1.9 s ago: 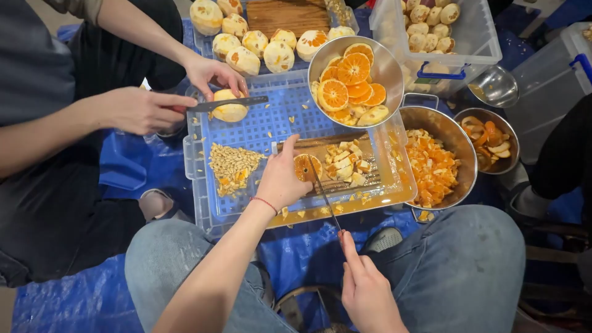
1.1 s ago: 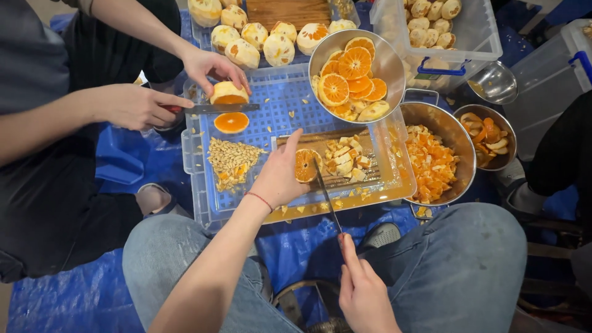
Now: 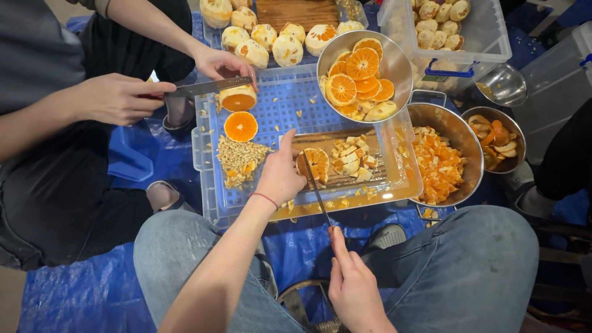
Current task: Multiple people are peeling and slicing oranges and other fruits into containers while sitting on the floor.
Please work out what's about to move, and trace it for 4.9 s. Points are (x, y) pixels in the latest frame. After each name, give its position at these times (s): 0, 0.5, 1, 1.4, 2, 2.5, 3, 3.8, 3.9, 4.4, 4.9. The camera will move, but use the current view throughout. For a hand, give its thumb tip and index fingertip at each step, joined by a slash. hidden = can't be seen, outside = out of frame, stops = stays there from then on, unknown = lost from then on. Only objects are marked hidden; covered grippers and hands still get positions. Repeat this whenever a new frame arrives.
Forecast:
red-handled knife: (325, 212) (324, 203) (326, 212) (365, 232) (380, 225) (359, 218) (354, 226) (368, 225) (361, 223) (347, 220) (334, 208)
left hand: (301, 177)/(292, 131) (298, 176)/(295, 132) (297, 177)/(295, 134) (288, 170)/(294, 131) (290, 167)/(293, 134) (313, 185)/(304, 138) (304, 180)/(300, 136) (303, 178)/(318, 135) (307, 179)/(311, 135) (312, 183)/(312, 137) (312, 186)/(309, 138)
right hand: (334, 266)/(335, 229) (336, 251)/(335, 214) (337, 261)/(337, 228) (396, 277)/(390, 245) (408, 271)/(404, 238) (373, 265)/(375, 235) (369, 274)/(368, 242) (385, 271)/(385, 241) (376, 269)/(376, 238) (355, 267)/(358, 234) (342, 256)/(342, 223)

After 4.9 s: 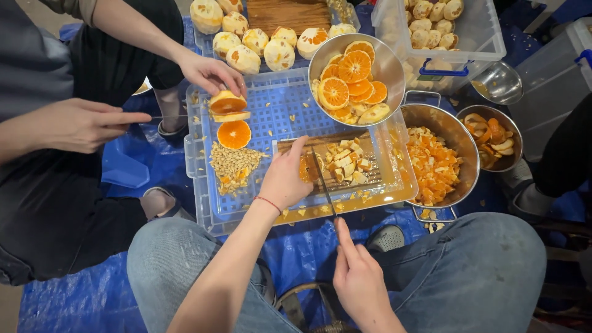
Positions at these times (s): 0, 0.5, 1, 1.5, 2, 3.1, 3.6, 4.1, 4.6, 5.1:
red-handled knife: (331, 207) (332, 215) (321, 203) (323, 215) (328, 216) (388, 198) (388, 202) (394, 203) (406, 202) (396, 211)
round orange slice: (307, 166) (310, 166) (309, 166) (311, 169) (312, 166) (328, 154) stops
left hand: (309, 185)/(305, 138) (305, 184)/(300, 135) (301, 185)/(295, 137) (302, 184)/(291, 141) (301, 183)/(292, 140) (327, 185)/(318, 142) (334, 186)/(323, 146) (342, 179)/(329, 145) (363, 94)/(373, 66) (372, 90)/(374, 49)
right hand: (340, 254)/(340, 221) (341, 264)/(341, 232) (329, 246)/(328, 215) (334, 263)/(332, 230) (338, 259)/(337, 229) (391, 237)/(396, 211) (392, 240)/(396, 214) (396, 242)/(401, 216) (405, 245)/(412, 220) (399, 255)/(408, 227)

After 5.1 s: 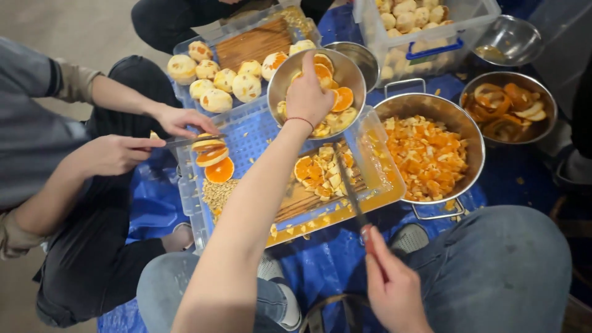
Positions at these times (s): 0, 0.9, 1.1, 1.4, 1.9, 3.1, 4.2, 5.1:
red-handled knife: (360, 216) (298, 233) (295, 226) (294, 225) (300, 230) (283, 214) (298, 224) (288, 215)
left hand: (323, 93)/(312, 52) (271, 197)/(254, 165) (269, 197)/(254, 166) (269, 198)/(251, 164) (267, 197)/(246, 160) (263, 194)/(250, 164) (265, 200)/(252, 163) (263, 198)/(254, 168)
right hand: (368, 262)/(373, 231) (317, 279)/(307, 247) (313, 270)/(303, 238) (313, 270)/(305, 238) (320, 276)/(313, 246) (299, 258)/(292, 228) (320, 268)/(310, 238) (307, 259)/(300, 229)

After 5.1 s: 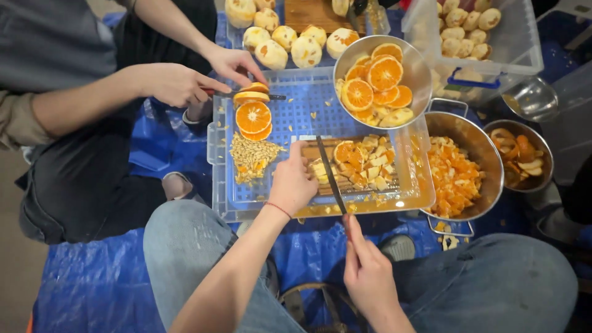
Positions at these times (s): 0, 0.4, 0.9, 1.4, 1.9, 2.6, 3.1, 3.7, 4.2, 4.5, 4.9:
red-handled knife: (339, 201) (336, 216) (330, 204) (345, 215) (340, 216) (396, 205) (423, 209) (442, 208) (436, 217) (392, 218) (351, 223)
pale orange end piece: (320, 171) (323, 170) (326, 169) (316, 168) (314, 167) (367, 163) hidden hidden hidden hidden hidden
round orange slice: hidden hidden hidden hidden hidden hidden hidden (391, 77) (400, 78) (332, 172) (319, 171)
left hand: (307, 178)/(307, 147) (309, 181)/(309, 149) (310, 178)/(306, 154) (303, 178)/(306, 151) (314, 182)/(307, 146) (367, 178)/(362, 140) (367, 160)/(361, 132) (389, 88)/(378, 66) (388, 87)/(386, 59) (324, 163)/(320, 130) (317, 189)/(314, 142)
right hand: (349, 248)/(351, 218) (348, 266)/(347, 233) (339, 246)/(340, 217) (354, 261)/(355, 231) (350, 246)/(350, 220) (403, 249)/(404, 216) (428, 257)/(435, 223) (441, 259)/(452, 228) (436, 262)/(446, 231) (400, 263)/(404, 231) (361, 270)/(363, 239)

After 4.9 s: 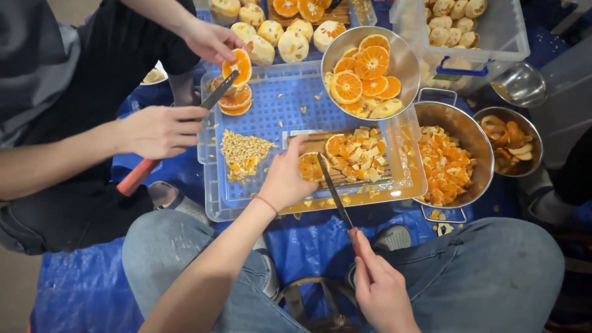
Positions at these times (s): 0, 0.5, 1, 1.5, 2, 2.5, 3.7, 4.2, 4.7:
red-handled knife: (346, 217) (335, 208) (326, 209) (330, 221) (369, 216) (347, 214) (333, 207) (332, 206) (324, 198)
left hand: (311, 185)/(306, 137) (310, 181)/(295, 133) (306, 176)/(289, 137) (302, 175)/(290, 140) (322, 174)/(328, 138) (308, 179)/(299, 136) (308, 177)/(297, 132) (308, 175)/(294, 134) (309, 176)/(291, 132)
right hand: (357, 264)/(358, 233) (345, 252)/(344, 222) (338, 257)/(338, 225) (343, 268)/(341, 235) (378, 266)/(381, 233) (360, 262)/(359, 231) (345, 254)/(345, 222) (343, 251)/(342, 221) (335, 244)/(333, 211)

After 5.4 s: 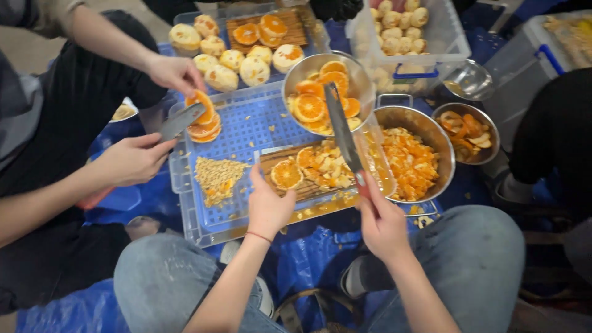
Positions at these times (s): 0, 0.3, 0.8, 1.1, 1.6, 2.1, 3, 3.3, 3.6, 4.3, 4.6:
red-handled knife: (355, 166) (362, 141) (376, 139) (422, 137) (569, 160) (546, 164) (478, 174) (476, 175) (467, 172) (471, 171) (462, 172)
small wooden cutting board: (308, 173) (310, 172) (313, 172) (311, 171) (395, 139) (410, 139) (354, 149) (228, 208) (221, 177) (324, 164) (330, 166)
pile of chopped orange pieces: (332, 166) (337, 164) (341, 165) (346, 162) (421, 142) (437, 149) hidden hidden hidden hidden hidden
left hand: (294, 190)/(258, 165) (289, 188)/(254, 165) (283, 188)/(249, 175) (280, 193)/(260, 171) (393, 149)/(352, 125) (404, 145)/(382, 112) (304, 182)/(272, 144) (164, 255)/(118, 222) (165, 207)/(124, 176) (282, 185)/(258, 169) (279, 185)/(265, 162)
right hand: (360, 200)/(363, 171) (362, 173)/(369, 147) (376, 171)/(383, 148) (417, 176)/(429, 149) (550, 190)/(587, 176) (532, 195)/(558, 173) (480, 192)/(471, 180) (476, 196)/(476, 180) (468, 192)/(469, 177) (473, 192)/(472, 179) (465, 192)/(467, 181)

